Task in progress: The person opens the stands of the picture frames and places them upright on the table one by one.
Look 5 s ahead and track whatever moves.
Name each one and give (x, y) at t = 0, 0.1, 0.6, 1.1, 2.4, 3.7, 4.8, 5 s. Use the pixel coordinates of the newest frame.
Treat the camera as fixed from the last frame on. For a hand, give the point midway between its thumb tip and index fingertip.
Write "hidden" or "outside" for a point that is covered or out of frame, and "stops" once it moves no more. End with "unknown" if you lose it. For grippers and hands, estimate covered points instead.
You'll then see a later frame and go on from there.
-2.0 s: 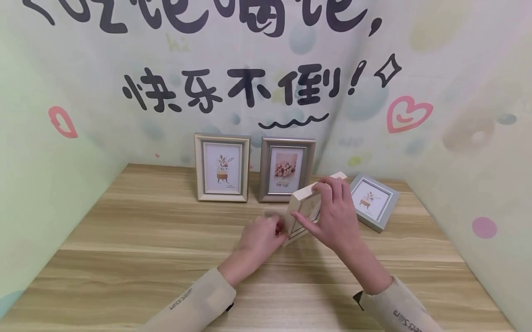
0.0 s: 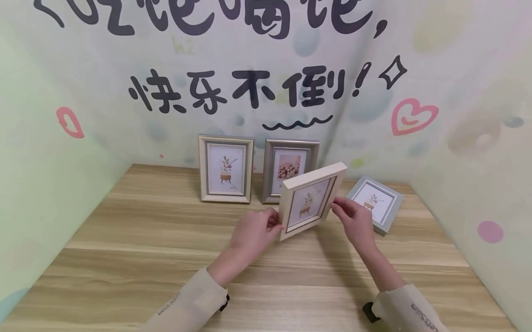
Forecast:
cream wooden picture frame: (308, 202) (306, 198) (269, 180) (219, 171) (164, 167) (170, 173) stops
left hand: (281, 223) (277, 219) (238, 195) (189, 186) (138, 176) (143, 180) (221, 164) (242, 173)
right hand: (329, 203) (327, 201) (296, 194) (250, 188) (188, 194) (187, 198) (285, 190) (305, 197)

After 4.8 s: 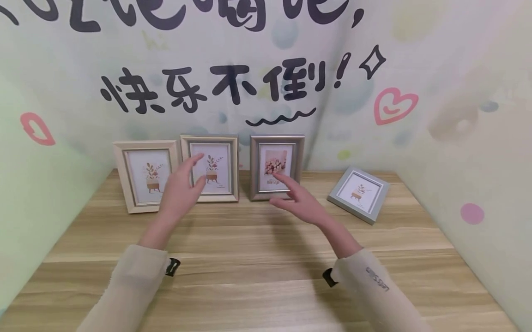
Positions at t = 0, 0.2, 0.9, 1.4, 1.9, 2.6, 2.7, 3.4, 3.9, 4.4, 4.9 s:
grey-blue picture frame: (359, 194) (359, 194) (359, 194) (359, 194) (361, 193) (362, 196) (363, 195) (363, 194) (367, 173) (373, 177) (363, 186)
left hand: (203, 164) (226, 173) (305, 201) (329, 205) (334, 203) (335, 207) (336, 208) (334, 202) (333, 197) (328, 195) (321, 208)
right hand: (271, 187) (291, 192) (351, 204) (374, 209) (376, 214) (383, 217) (384, 215) (389, 210) (391, 200) (380, 203) (373, 206)

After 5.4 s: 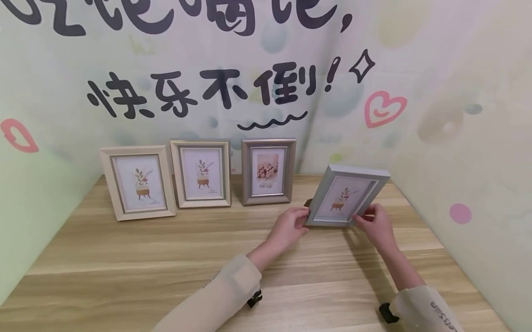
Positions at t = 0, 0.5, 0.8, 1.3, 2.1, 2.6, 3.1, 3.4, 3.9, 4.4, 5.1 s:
grey-blue picture frame: (344, 197) (341, 201) (338, 202) (338, 204) (338, 203) (343, 210) (345, 217) (346, 219) (346, 219) (344, 217) (341, 208)
left hand: (307, 220) (305, 224) (304, 222) (307, 216) (307, 217) (313, 236) (319, 223) (326, 223) (318, 216) (316, 217) (310, 228)
right hand: (357, 214) (355, 217) (354, 218) (358, 213) (329, 190) (333, 199) (345, 211) (348, 214) (349, 214) (344, 211) (335, 198)

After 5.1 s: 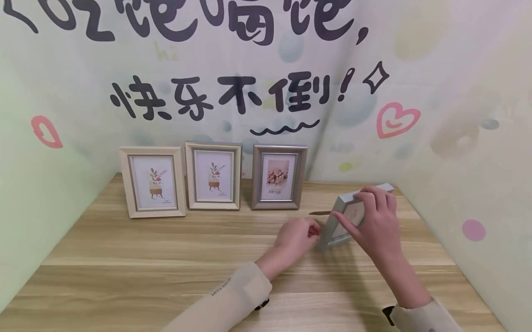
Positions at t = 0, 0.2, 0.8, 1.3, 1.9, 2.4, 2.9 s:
grey-blue picture frame: (352, 216) (352, 215) (353, 214) (354, 215) (359, 215) (358, 202) (349, 186)
left hand: (318, 235) (319, 234) (320, 233) (322, 234) (327, 227) (329, 221) (323, 203)
right hand: (346, 205) (345, 203) (345, 201) (371, 192) (372, 218) (372, 209) (362, 196)

